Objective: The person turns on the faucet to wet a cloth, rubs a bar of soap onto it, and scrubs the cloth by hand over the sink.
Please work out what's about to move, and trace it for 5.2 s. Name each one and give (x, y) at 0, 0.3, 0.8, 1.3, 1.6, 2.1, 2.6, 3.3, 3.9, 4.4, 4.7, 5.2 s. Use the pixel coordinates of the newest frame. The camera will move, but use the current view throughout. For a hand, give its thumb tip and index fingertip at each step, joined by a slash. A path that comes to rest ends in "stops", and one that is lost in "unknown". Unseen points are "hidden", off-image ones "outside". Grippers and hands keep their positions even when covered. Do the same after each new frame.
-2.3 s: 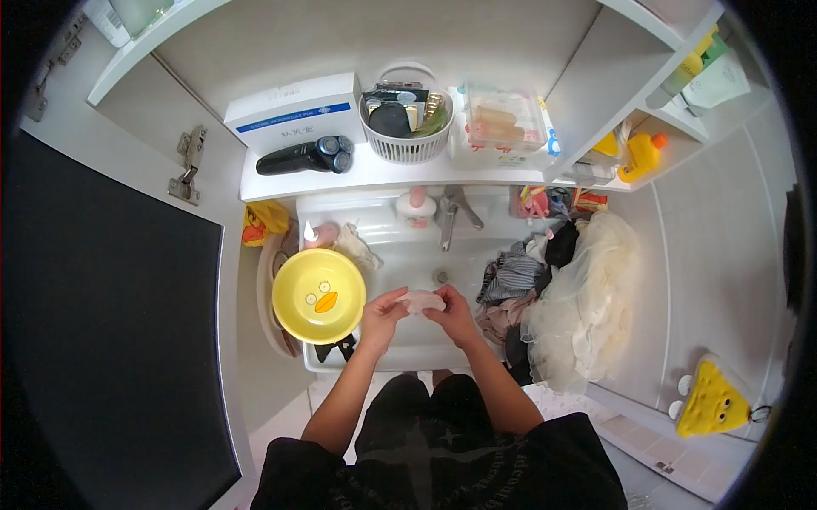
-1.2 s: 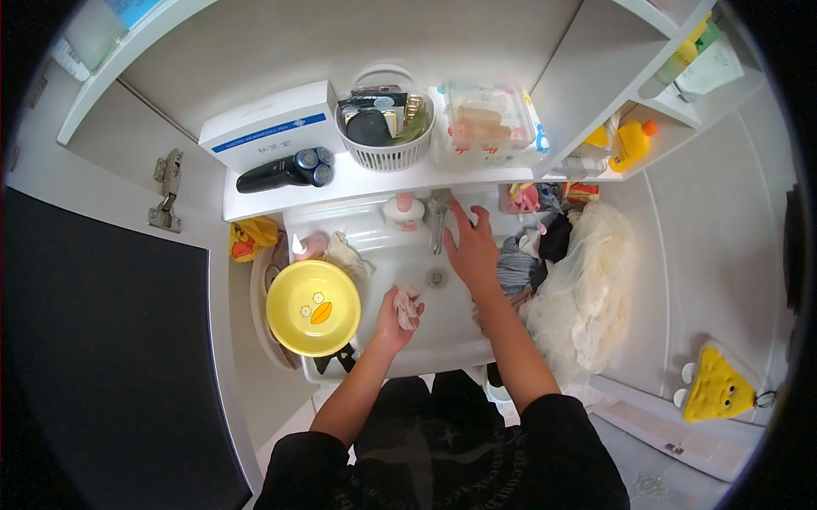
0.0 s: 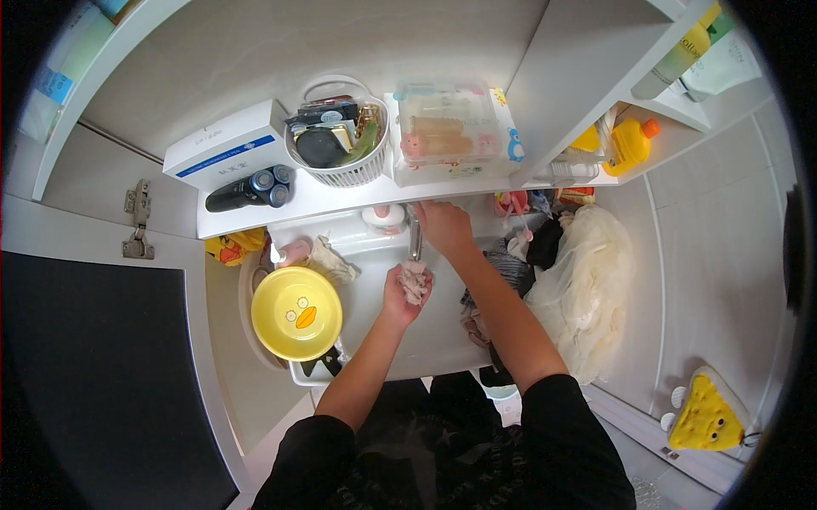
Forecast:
small pale pink cloth: (414, 282) (416, 281) (417, 277) (417, 290) (411, 297) (402, 307) (406, 308) (413, 309) (416, 308) (402, 311) (410, 318) (414, 315)
left hand: (401, 266)/(418, 265) (403, 264)/(421, 264) (416, 269)/(420, 266) (410, 269)/(413, 277) (419, 295)/(415, 279) (388, 294)/(394, 286) (407, 280)/(422, 281) (398, 282)/(407, 277) (408, 317)/(403, 304) (412, 322)/(406, 297) (413, 325)/(406, 308) (398, 315)/(404, 314)
right hand: (417, 210)/(426, 204) (417, 210)/(428, 206) (417, 213)/(427, 205) (429, 275)/(420, 270) (423, 262)/(410, 272) (404, 276)/(400, 297) (423, 285)/(427, 268) (421, 291)/(416, 293) (430, 292)/(426, 286) (412, 309)/(413, 297) (420, 308)/(421, 297) (431, 296)/(430, 291)

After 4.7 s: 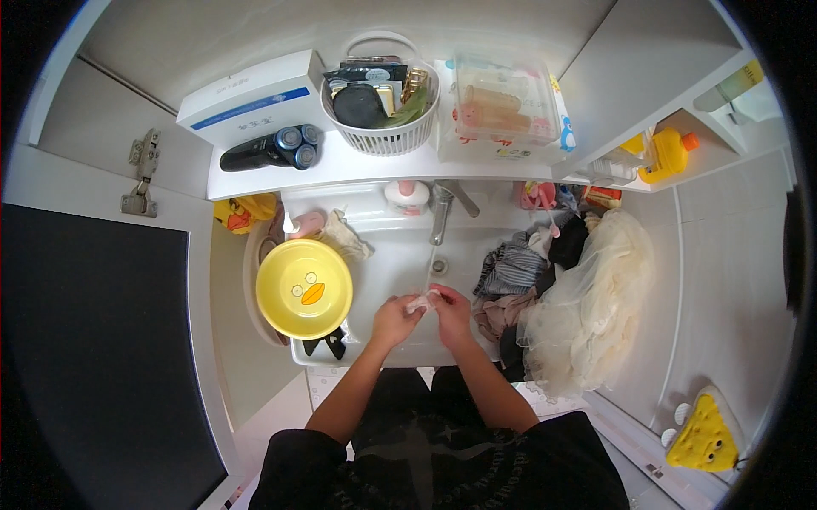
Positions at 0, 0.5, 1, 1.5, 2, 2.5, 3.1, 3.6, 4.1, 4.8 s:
left hand: (423, 311)/(418, 293) (410, 299)/(415, 299) (409, 298)/(410, 287) (416, 308)/(410, 281) (391, 291)/(402, 290) (408, 295)/(411, 285) (415, 299)/(415, 276) (412, 304)/(399, 266) (392, 305)/(391, 283) (412, 296)/(413, 294)
right hand: (433, 295)/(434, 283) (446, 283)/(445, 278) (438, 300)/(446, 279) (440, 296)/(435, 294) (432, 297)/(431, 291) (435, 289)/(430, 295) (445, 281)/(445, 277) (423, 298)/(422, 289) (431, 303)/(428, 280) (436, 294)/(435, 284)

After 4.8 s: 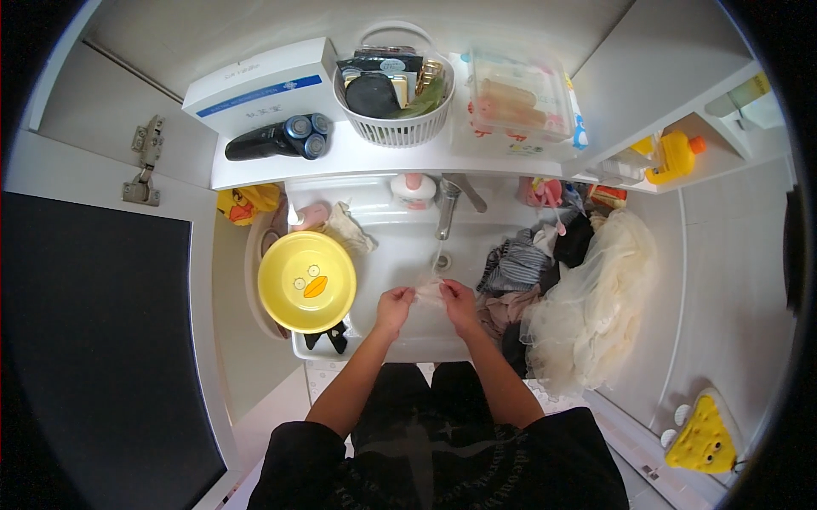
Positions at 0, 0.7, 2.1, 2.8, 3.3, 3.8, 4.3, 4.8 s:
small pale pink cloth: (429, 293) (430, 298) (431, 294) (432, 285) (430, 277) stops
left hand: (415, 291)/(416, 289) (419, 297)/(418, 303) (420, 277)/(421, 288) (418, 271)/(416, 272) (414, 264)/(412, 266) (410, 270)/(410, 273) (416, 272)/(419, 274) (425, 285)/(419, 279)
right hand: (439, 289)/(438, 279) (442, 284)/(439, 284) (443, 280)/(443, 276) (450, 270)/(448, 267) (448, 259)/(446, 256) (448, 265)/(447, 260) (443, 275)/(434, 273) (437, 282)/(434, 276)

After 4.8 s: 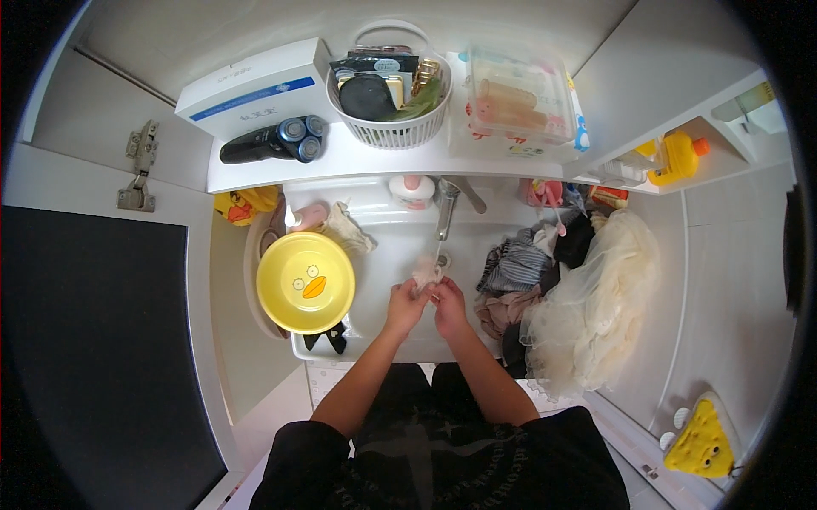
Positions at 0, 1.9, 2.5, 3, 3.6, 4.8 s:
left hand: (424, 285)/(419, 279) (420, 248)/(432, 266) (423, 254)/(437, 248) (418, 265)/(428, 251) (433, 278)/(423, 260) (408, 272)/(421, 273)
right hand: (436, 283)/(434, 277) (457, 262)/(448, 253) (444, 262)/(430, 257) (449, 259)/(435, 264) (449, 266)/(442, 259) (444, 280)/(447, 273)

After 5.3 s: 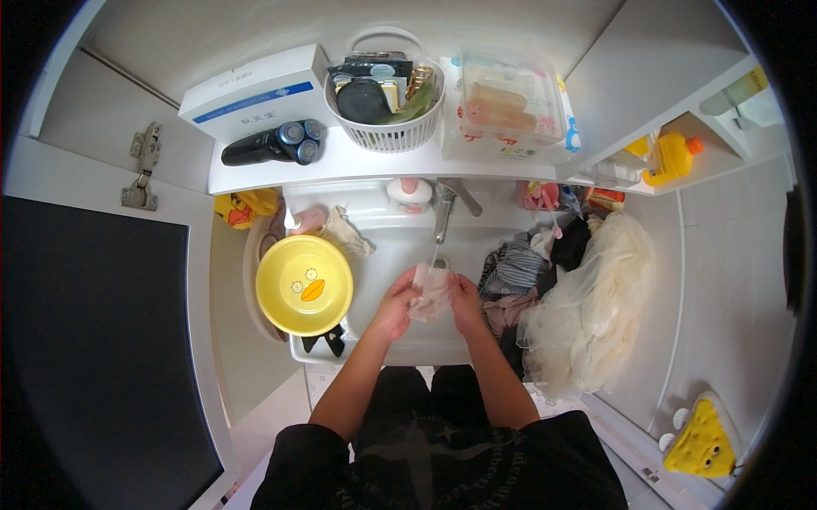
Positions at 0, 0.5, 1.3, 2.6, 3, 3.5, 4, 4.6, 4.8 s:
left hand: (419, 290)/(422, 269) (415, 292)/(419, 273) (413, 284)/(415, 275) (416, 285)/(421, 286) (414, 278)/(417, 274) (402, 272)/(404, 269) (405, 277)/(415, 282) (401, 280)/(411, 290) (409, 281)/(415, 290)
right hand: (449, 277)/(441, 281) (462, 273)/(453, 276) (461, 289)/(465, 278) (458, 269)/(445, 273) (454, 274)/(447, 271) (435, 280)/(428, 282) (428, 282)/(417, 276) (429, 290)/(422, 269) (432, 284)/(428, 264)

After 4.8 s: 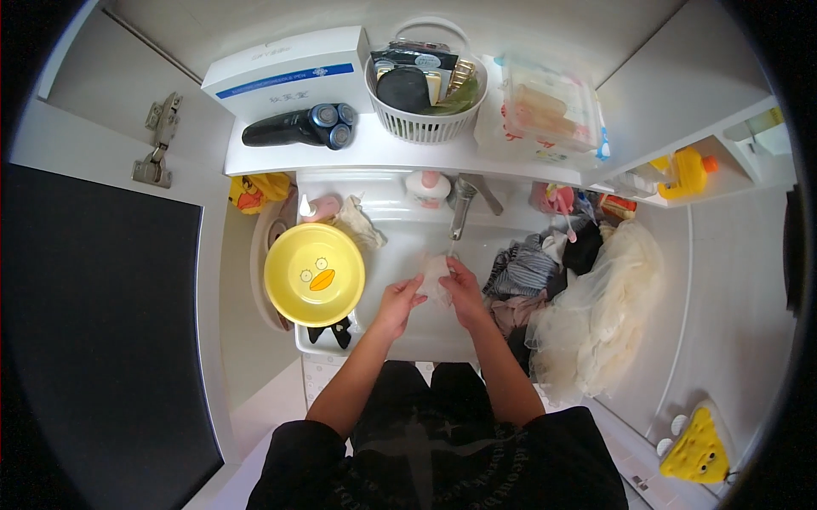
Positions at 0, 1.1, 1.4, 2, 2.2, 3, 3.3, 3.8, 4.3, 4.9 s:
small pale pink cloth: (435, 280) (437, 269) (436, 267) (438, 268) (438, 287) (435, 273) (432, 278) (438, 264) stops
left hand: (419, 276)/(425, 285) (441, 271)/(433, 282) (442, 271)/(434, 282) (442, 267)/(434, 281) (439, 258)/(431, 272) (437, 258)/(431, 273) (436, 261)/(431, 279) (440, 269)/(433, 284) (416, 251)/(429, 265) (426, 257)/(430, 256)
right hand: (442, 280)/(438, 260) (438, 262)/(432, 257) (436, 262)/(429, 258) (441, 265)/(434, 253) (437, 267)/(431, 255) (437, 268)/(433, 256) (438, 270)/(435, 257) (440, 270)/(435, 257) (460, 264)/(463, 251) (479, 255)/(493, 231)

